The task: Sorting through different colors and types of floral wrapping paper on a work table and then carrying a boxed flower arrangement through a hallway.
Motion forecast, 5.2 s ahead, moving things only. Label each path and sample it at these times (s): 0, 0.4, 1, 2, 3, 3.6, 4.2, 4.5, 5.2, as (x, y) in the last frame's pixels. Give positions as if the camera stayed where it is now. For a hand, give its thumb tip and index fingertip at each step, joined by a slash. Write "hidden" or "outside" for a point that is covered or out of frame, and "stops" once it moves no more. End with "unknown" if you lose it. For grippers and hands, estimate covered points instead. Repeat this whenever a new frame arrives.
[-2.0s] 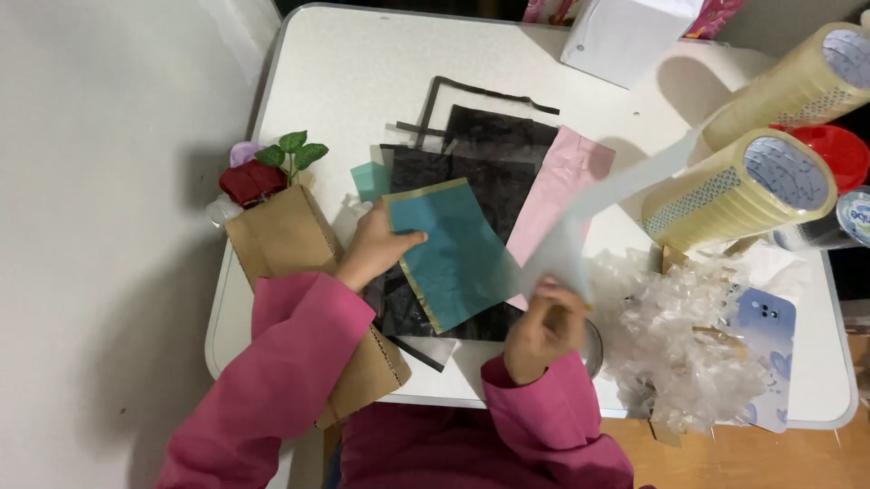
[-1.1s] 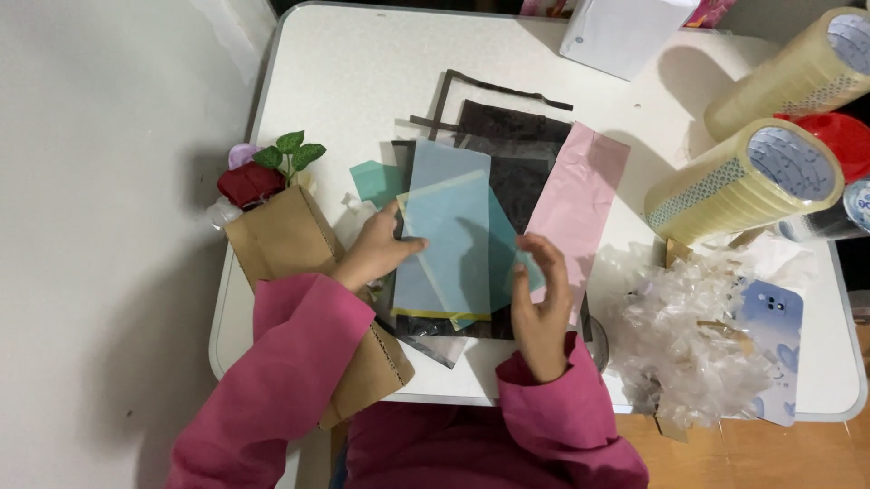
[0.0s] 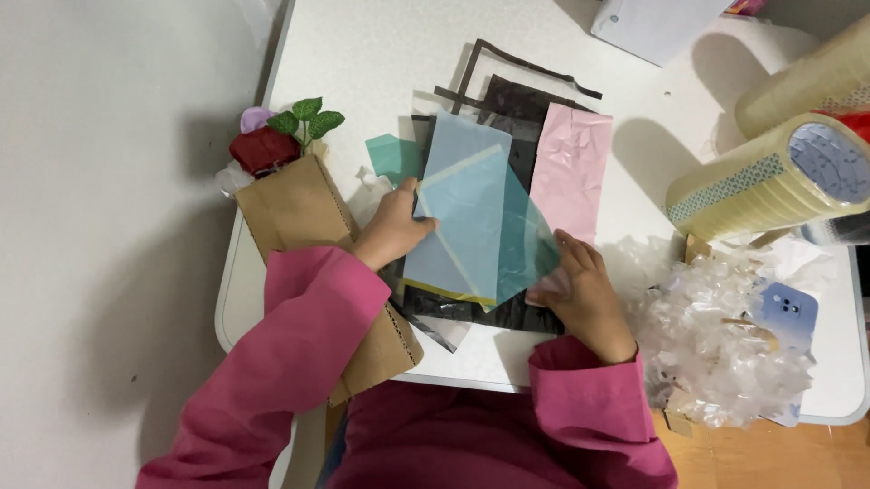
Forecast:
light blue wrapping sheet with gold edge: (459, 211) (461, 208) (445, 297) stops
pink wrapping sheet: (568, 197) (646, 174) (493, 247) (516, 210) (498, 227) stops
notched teal wrapping sheet: (393, 158) (393, 158) (405, 159) (404, 164) (496, 210) (499, 218) (500, 215) (500, 215) (492, 221)
crumpled white tissue: (367, 197) (367, 197) (367, 197) (367, 197) (367, 197) (404, 169) (357, 145) (351, 154) (351, 154)
left hand: (438, 222)/(413, 182) (443, 220)/(416, 178) (431, 218)/(434, 191) (406, 185)/(404, 177) (459, 221)/(456, 187) (459, 230)/(432, 195) (417, 173)/(380, 145) (451, 222)/(429, 190) (436, 199)/(444, 195)
right hand: (525, 292)/(554, 239) (636, 250)/(649, 230) (474, 295)/(501, 244) (486, 265)/(510, 221) (494, 281)/(534, 227) (539, 252)/(589, 220) (526, 253)/(574, 217) (525, 253)/(567, 227) (533, 243)/(571, 216)

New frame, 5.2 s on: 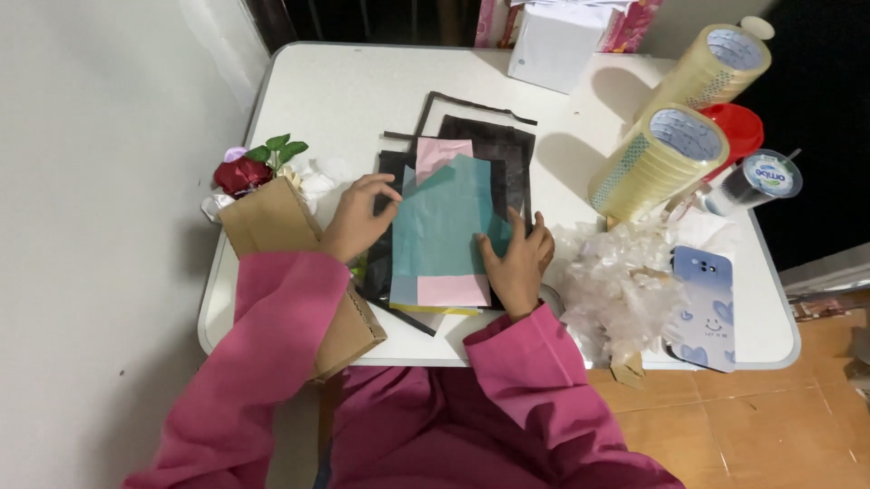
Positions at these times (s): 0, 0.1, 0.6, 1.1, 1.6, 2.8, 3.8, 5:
notched teal wrapping sheet: (443, 220) (439, 224) (437, 214) (422, 207) (437, 170) (404, 129) (424, 157) (421, 165)
left hand: (392, 204)/(399, 201) (388, 197)/(391, 193) (363, 185)/(364, 169) (357, 194)/(348, 149) (381, 114)/(342, 56) (356, 94)/(375, 76) (369, 112)/(388, 92) (391, 137)/(406, 125)
right hand: (481, 236)/(510, 210) (486, 232)/(517, 206) (492, 212)/(552, 161) (441, 136)/(451, 93) (513, 101)/(483, 81) (457, 88)/(454, 47) (473, 119)/(469, 122) (464, 138)/(459, 124)

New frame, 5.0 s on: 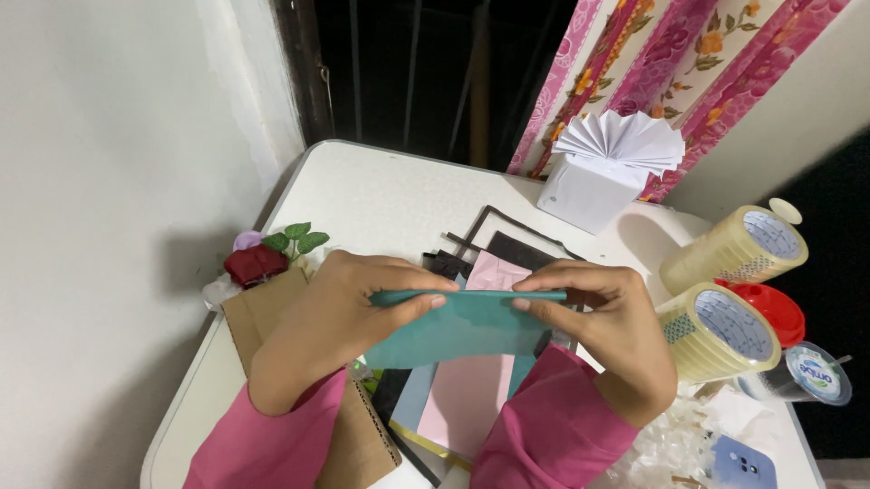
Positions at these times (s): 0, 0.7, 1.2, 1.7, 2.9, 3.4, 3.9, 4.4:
notched teal wrapping sheet: (459, 322) (475, 343) (468, 366) (465, 346) (477, 372) (457, 342) (453, 333) (454, 323)
left hand: (437, 301)/(457, 290) (430, 308)/(457, 294) (426, 312)/(466, 296) (434, 301)/(468, 290) (449, 330)/(464, 292) (437, 320)/(460, 297) (430, 314)/(455, 292) (429, 322)/(447, 313)
right hand: (517, 308)/(513, 292) (540, 306)/(530, 295) (544, 316)/(537, 296) (535, 318)/(527, 274) (528, 331)/(503, 328) (520, 338)/(501, 279) (526, 310)/(505, 289) (519, 318)/(501, 278)

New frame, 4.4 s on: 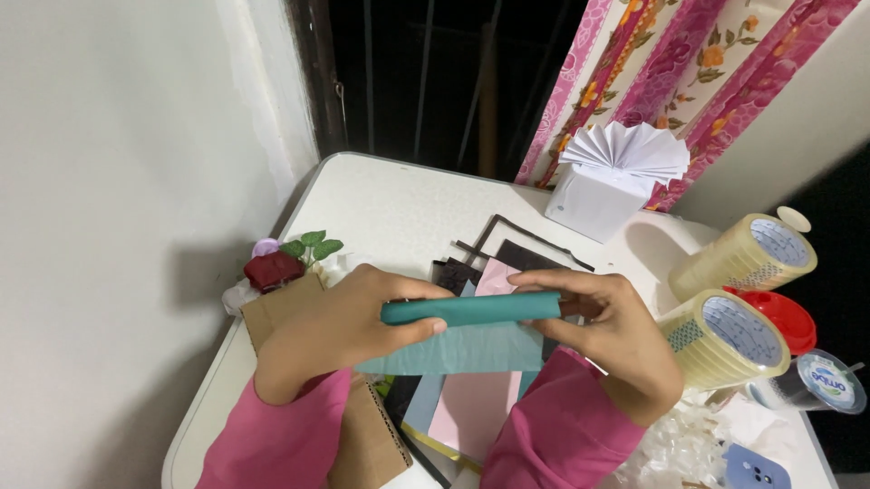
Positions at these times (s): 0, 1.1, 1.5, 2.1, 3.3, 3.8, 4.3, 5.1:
notched teal wrapping sheet: (465, 326) (480, 302) (480, 300) (472, 310) (473, 262) (469, 255) (467, 263) (469, 269)
left hand: (440, 325)/(458, 317) (418, 319)/(443, 324) (418, 312)/(446, 308) (435, 350)/(448, 322) (449, 298)/(431, 307) (446, 293)/(442, 276) (437, 292)/(438, 260) (438, 290)/(434, 276)
right hand: (529, 322)/(510, 282) (527, 304)/(543, 212) (533, 306)/(526, 267) (519, 317)/(513, 306) (553, 263)/(544, 187) (547, 258)/(539, 198) (532, 262)/(529, 245) (531, 250)/(526, 249)

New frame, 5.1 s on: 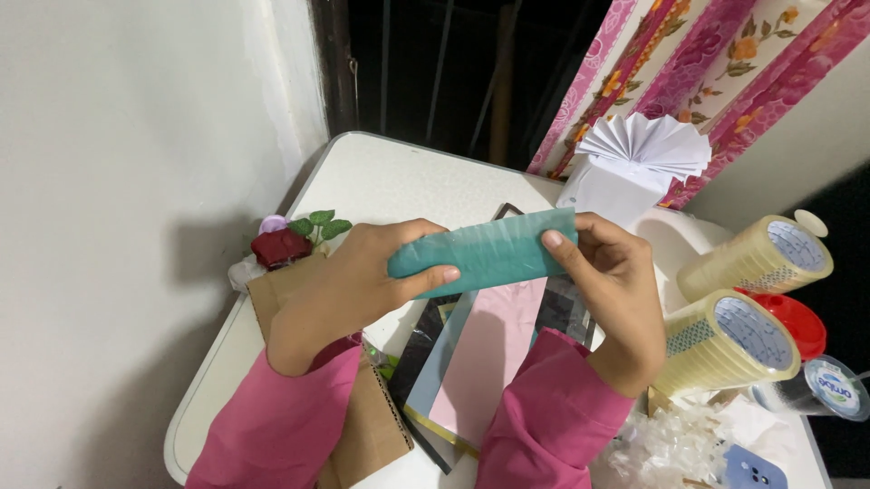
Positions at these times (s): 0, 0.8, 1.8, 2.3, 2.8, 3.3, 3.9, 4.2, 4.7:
notched teal wrapping sheet: (485, 253) (478, 262) (477, 263) (479, 265) (480, 260) (482, 239) (496, 272) (493, 278) (507, 274)
left hand: (454, 272)/(449, 258) (448, 279)/(450, 249) (438, 269)/(448, 244) (435, 270)/(446, 244) (440, 270)/(449, 243) (459, 266)/(464, 224) (430, 250)/(418, 275) (442, 270)/(420, 289) (440, 259)/(392, 287)
right hand: (549, 236)/(544, 235) (549, 255)/(549, 245) (554, 260)/(553, 249) (545, 261)/(547, 255) (545, 253)/(545, 236) (567, 235)/(558, 232) (583, 236)/(577, 235) (580, 229)/(572, 227) (595, 245)/(588, 241)

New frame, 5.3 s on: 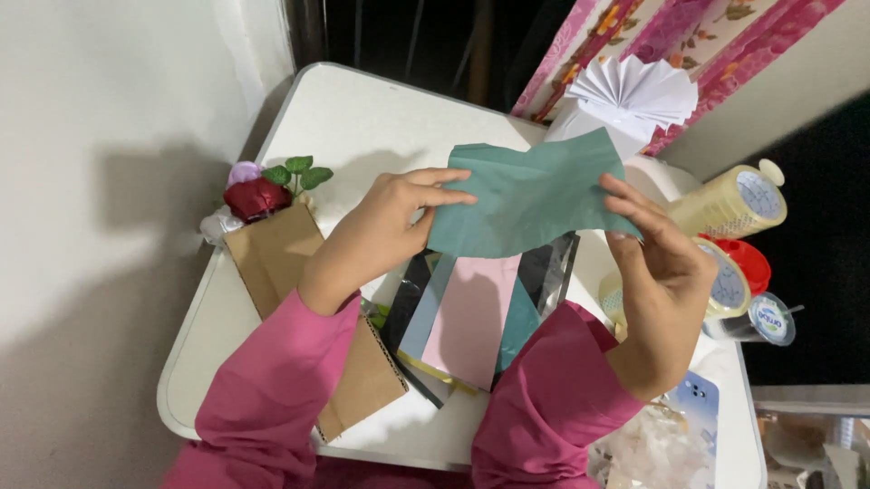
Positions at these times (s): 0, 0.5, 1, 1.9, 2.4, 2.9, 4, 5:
notched teal wrapping sheet: (530, 194) (511, 241) (484, 284) (480, 274) stops
phone in blue case: (695, 421) (695, 421) (695, 421) (695, 421) (741, 424) (789, 427) (731, 419) (704, 408)
left hand: (429, 211)/(476, 204) (430, 253)/(469, 247) (430, 280)/(460, 272) (434, 296)/(445, 296) (437, 300)/(444, 294) (439, 307)/(445, 296) (437, 307)/(440, 295) (438, 310)/(432, 299)
right hand: (612, 227)/(605, 205) (546, 307)/(531, 273) (493, 343)/(487, 327) unknown

